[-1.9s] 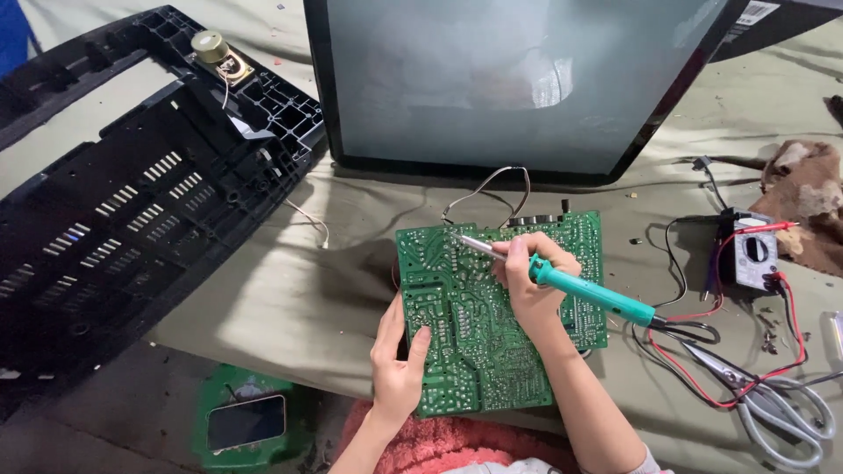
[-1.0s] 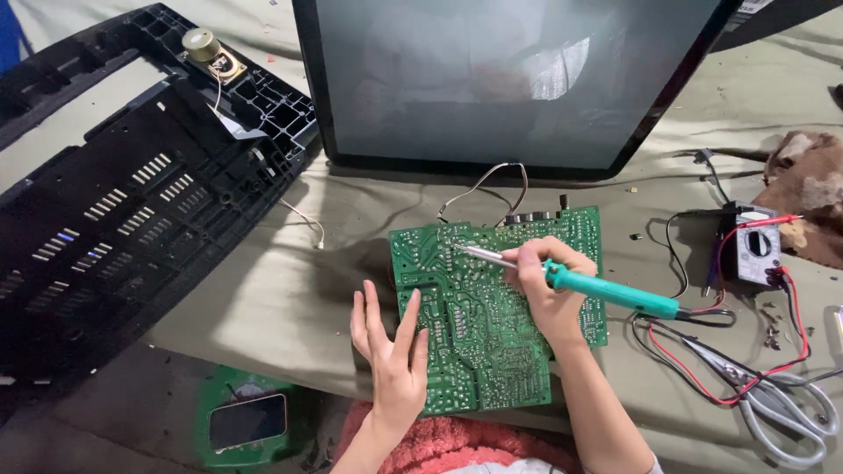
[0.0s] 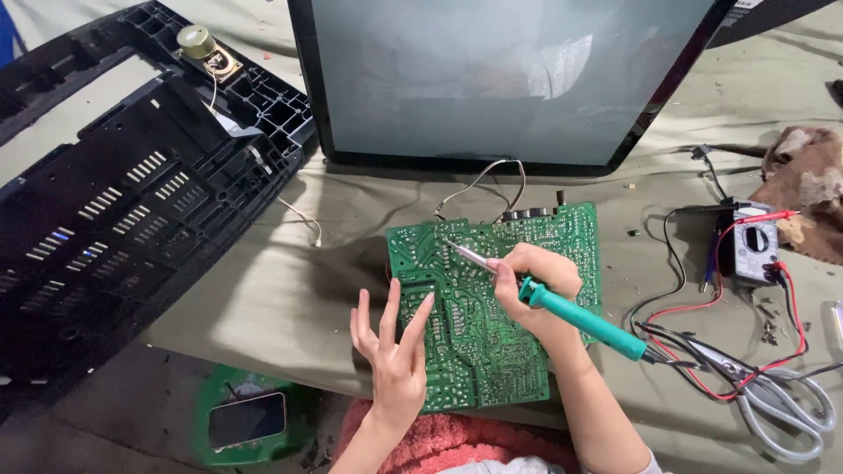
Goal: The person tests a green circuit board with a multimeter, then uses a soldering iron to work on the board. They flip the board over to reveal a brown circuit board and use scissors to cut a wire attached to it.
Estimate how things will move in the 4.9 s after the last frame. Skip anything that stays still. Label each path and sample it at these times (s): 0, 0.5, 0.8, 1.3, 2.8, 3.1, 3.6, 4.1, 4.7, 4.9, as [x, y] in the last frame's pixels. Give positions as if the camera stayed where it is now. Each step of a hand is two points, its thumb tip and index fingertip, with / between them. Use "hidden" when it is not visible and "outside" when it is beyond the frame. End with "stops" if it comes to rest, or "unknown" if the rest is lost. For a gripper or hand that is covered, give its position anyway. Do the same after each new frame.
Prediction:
teal soldering iron: [549, 302] [546, 307] [567, 278] [559, 281] [566, 279] [562, 284] [548, 301] [568, 280] [562, 285] [556, 294]
right hand: [496, 262]/[499, 286] [493, 267]/[497, 285] [516, 243]/[508, 259] [507, 246]/[501, 262] [518, 242]/[511, 257] [512, 246]/[506, 261] [498, 260]/[500, 281] [522, 245]/[513, 256] [513, 249]/[504, 258] [505, 256]/[501, 272]

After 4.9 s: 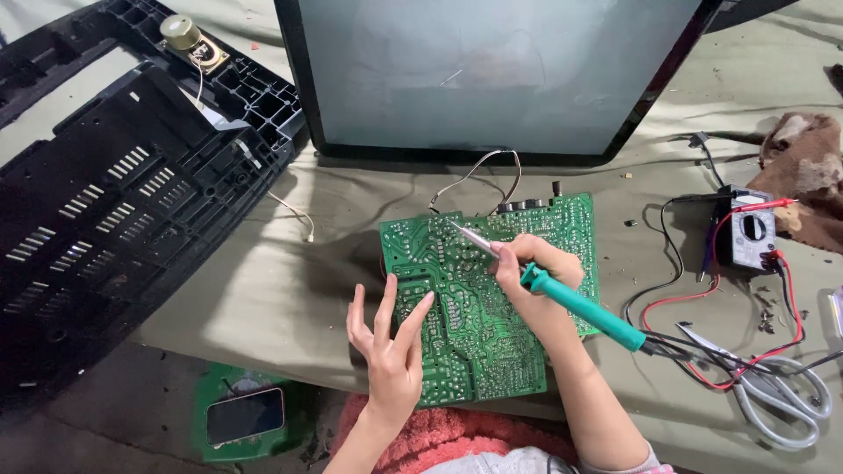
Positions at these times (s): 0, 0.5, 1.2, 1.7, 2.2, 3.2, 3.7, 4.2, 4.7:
teal soldering iron: [552, 287] [551, 289] [564, 281] [535, 312] [604, 293] [689, 328] [709, 286] [701, 292] [701, 292]
left hand: [411, 325]/[431, 301] [410, 327]/[431, 301] [409, 328]/[431, 300] [406, 329]/[432, 300] [412, 327]/[433, 298] [435, 353]/[420, 320] [428, 349]/[398, 306] [421, 333]/[395, 290] [413, 326]/[403, 288]
right hand: [499, 248]/[496, 265] [503, 249]/[498, 264] [515, 243]/[505, 253] [489, 265]/[487, 276] [546, 275]/[549, 269] [654, 327]/[666, 346] [688, 292]/[739, 288] [582, 297]/[584, 278] [571, 308]/[580, 273]

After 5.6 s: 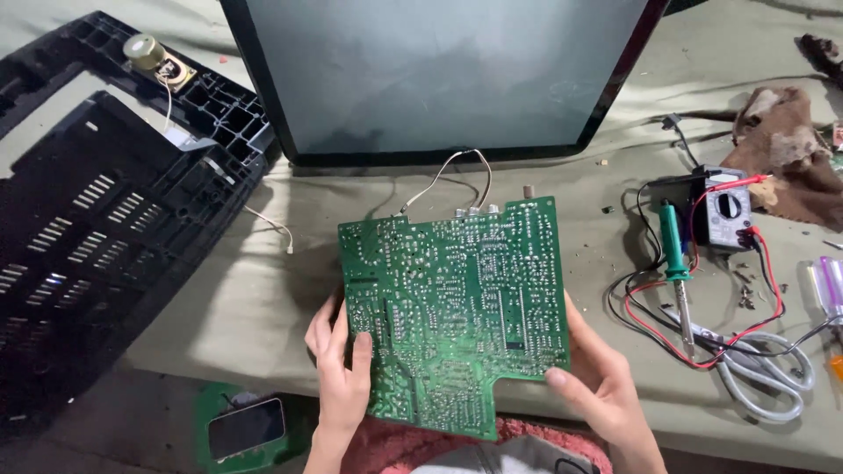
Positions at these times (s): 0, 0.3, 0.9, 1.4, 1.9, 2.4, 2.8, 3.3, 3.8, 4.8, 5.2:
large green and brown circuit board: [454, 313] [438, 308] [335, 276] [309, 272] [300, 268] [254, 296] [309, 302] [427, 296] [454, 292] [464, 305] [458, 312]
small roll of tape: hidden hidden hidden [601, 306] [563, 278] stops
left hand: [362, 335]/[351, 296] [422, 431]/[353, 316] [303, 375]/[285, 312] [269, 366]/[259, 302] [255, 365]/[256, 320] [201, 379]/[190, 356] [227, 357]/[231, 344] [370, 323]/[367, 301] [413, 385]/[430, 355] [430, 292]/[403, 232] [421, 296]/[400, 239]
right hand: [551, 370]/[558, 291] [551, 411]/[534, 283] [489, 329]/[483, 294] [583, 308]/[593, 280] [472, 291]/[474, 250] [344, 259]/[335, 203] [409, 293]/[412, 235] [506, 270]/[517, 227] [530, 231]/[521, 189] [581, 279]/[578, 261] [578, 269]/[586, 246]

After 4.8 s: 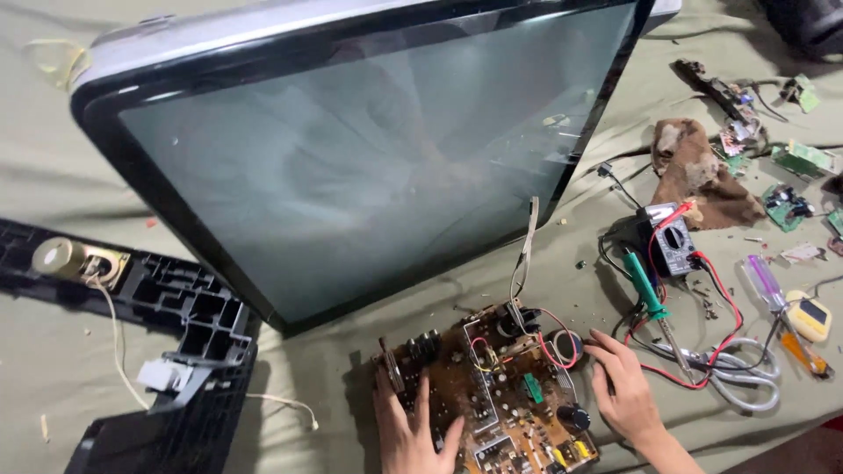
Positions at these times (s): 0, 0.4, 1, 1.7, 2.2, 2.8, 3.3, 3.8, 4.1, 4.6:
large green and brown circuit board: [487, 399] [480, 402] [472, 385] [487, 375] [495, 389] [490, 398] [490, 398] [490, 398] [490, 398] [497, 404]
left hand: [465, 419]/[423, 372] [451, 415]/[415, 369] [436, 409]/[388, 381] [432, 403]/[399, 371] [439, 413]/[398, 381] [388, 428]/[371, 396] [226, 267]/[187, 246] [202, 258]/[181, 235] [211, 262]/[188, 239] [446, 405]/[407, 370]
right hand: [596, 367]/[586, 348] [591, 359]/[592, 337] [601, 369]/[602, 336] [559, 365]/[564, 332] [587, 360]/[591, 334] [621, 355]/[623, 325] [585, 187]/[622, 152] [566, 189]/[585, 202] [591, 233]/[586, 203] [555, 362]/[554, 334]

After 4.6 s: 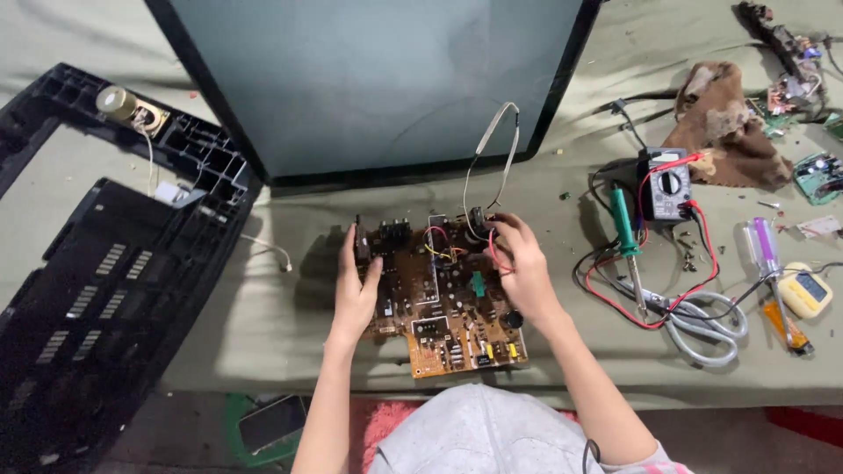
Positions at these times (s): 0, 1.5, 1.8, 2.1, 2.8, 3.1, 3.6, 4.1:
large green and brown circuit board: [439, 290] [451, 323] stops
left hand: [376, 257]/[350, 224] [429, 369]/[425, 355] [427, 386]/[419, 380] [438, 393]/[433, 390] [447, 371]/[443, 372] stops
right hand: [484, 247]/[489, 222] [469, 374]/[465, 368] [470, 378]/[463, 377] [467, 381]/[465, 381] [467, 369]/[468, 372] [469, 368]/[466, 370] [468, 375]/[468, 378] [462, 375]/[467, 378]

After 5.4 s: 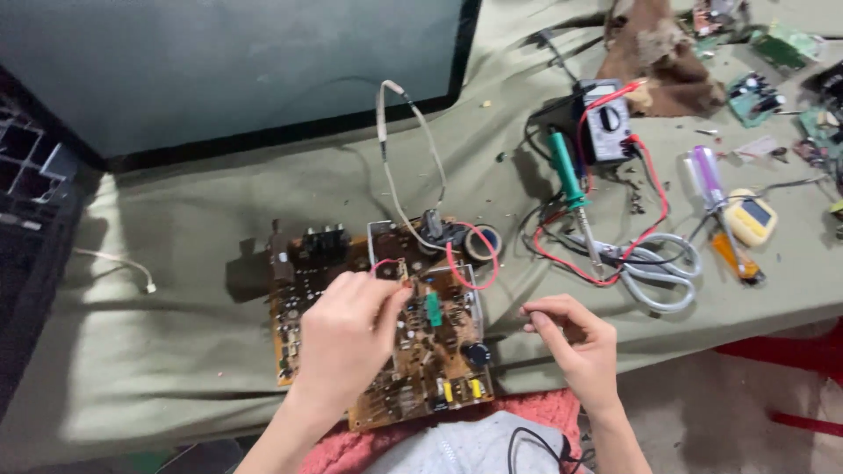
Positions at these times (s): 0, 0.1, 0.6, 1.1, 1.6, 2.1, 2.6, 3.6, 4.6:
large green and brown circuit board: [382, 323] [382, 323] [382, 323] [391, 352] [384, 346] [376, 327] stops
tiny dark electronic component: [524, 312] [543, 300] [642, 250] hidden hidden hidden hidden [359, 297] hidden
left hand: [402, 287]/[394, 298] [392, 292]/[391, 304] [376, 311]/[389, 327] [372, 303]/[385, 312] [369, 303]/[381, 313] [339, 270]/[347, 262] [347, 284]/[363, 297] [357, 307]/[355, 299] [344, 303]/[349, 300]
right hand: [536, 316]/[527, 311] [555, 305]/[547, 299] [652, 256]/[646, 247] [459, 358]/[481, 307] [500, 329]/[507, 254] [624, 257]/[619, 241] [576, 237]/[586, 216] [366, 302]/[364, 294] [392, 316]/[377, 312]

